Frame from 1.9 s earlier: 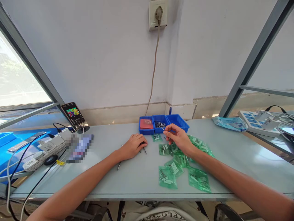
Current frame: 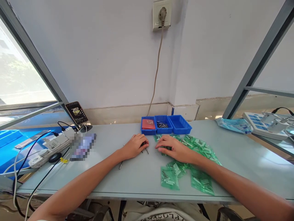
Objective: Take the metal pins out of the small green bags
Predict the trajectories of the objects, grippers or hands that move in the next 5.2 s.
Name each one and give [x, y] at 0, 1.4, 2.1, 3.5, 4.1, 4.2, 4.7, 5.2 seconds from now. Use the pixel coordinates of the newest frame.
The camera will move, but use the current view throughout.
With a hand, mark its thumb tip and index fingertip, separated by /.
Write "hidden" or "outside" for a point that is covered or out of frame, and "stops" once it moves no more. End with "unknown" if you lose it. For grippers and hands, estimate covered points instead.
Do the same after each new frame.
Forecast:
single silver metal pin: hidden [158, 144] [158, 146] [162, 141] [162, 140] [162, 140] [160, 135] [162, 132]
right hand: [159, 149]/[156, 150] [162, 143]/[159, 145] [164, 143]/[160, 146] [164, 140]/[167, 141] [163, 140]/[165, 141] [163, 139]/[165, 141] [164, 136]/[161, 137] [164, 135]/[164, 136]

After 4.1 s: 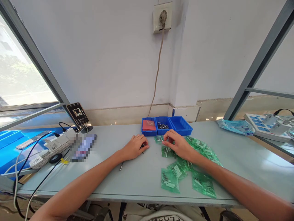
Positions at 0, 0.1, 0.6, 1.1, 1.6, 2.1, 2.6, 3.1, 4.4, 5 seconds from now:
single silver metal pin: [163, 141] [162, 141] [161, 137] [163, 133] [163, 137] [168, 130] hidden hidden [165, 135] [169, 129]
right hand: [163, 141]/[165, 142] [163, 141]/[165, 142] [165, 137]/[162, 138] [165, 136]/[165, 137] [163, 139]/[165, 139] [169, 128]/[168, 132] [167, 138]/[167, 140] [171, 137]/[169, 140] [166, 136]/[171, 136] [170, 129]/[169, 134]

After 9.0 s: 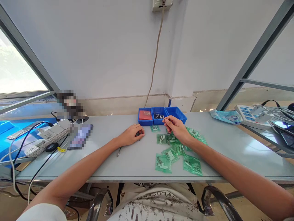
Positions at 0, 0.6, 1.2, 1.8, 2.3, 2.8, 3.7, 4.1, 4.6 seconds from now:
single silver metal pin: [164, 118] [164, 120] [162, 121] [163, 119] [163, 120] [163, 118] [163, 117] [157, 125] [149, 136]
right hand: [165, 119]/[164, 123] [163, 121]/[165, 122] [162, 122]/[164, 123] [164, 121]/[163, 121] [164, 120]/[163, 122] [165, 120]/[165, 120] [164, 122]/[163, 116] [158, 132]/[154, 134] [155, 141]/[148, 140]

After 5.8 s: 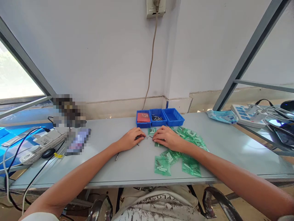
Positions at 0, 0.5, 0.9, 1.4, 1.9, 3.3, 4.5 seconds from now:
single silver metal pin: [151, 138] [154, 137] [156, 131] [157, 128] [157, 127] stops
right hand: [154, 141]/[153, 142] [157, 137]/[154, 138] [159, 132]/[156, 134] [160, 128]/[160, 129] [160, 125]/[157, 126] [160, 125]/[159, 128] [159, 126]/[160, 128]

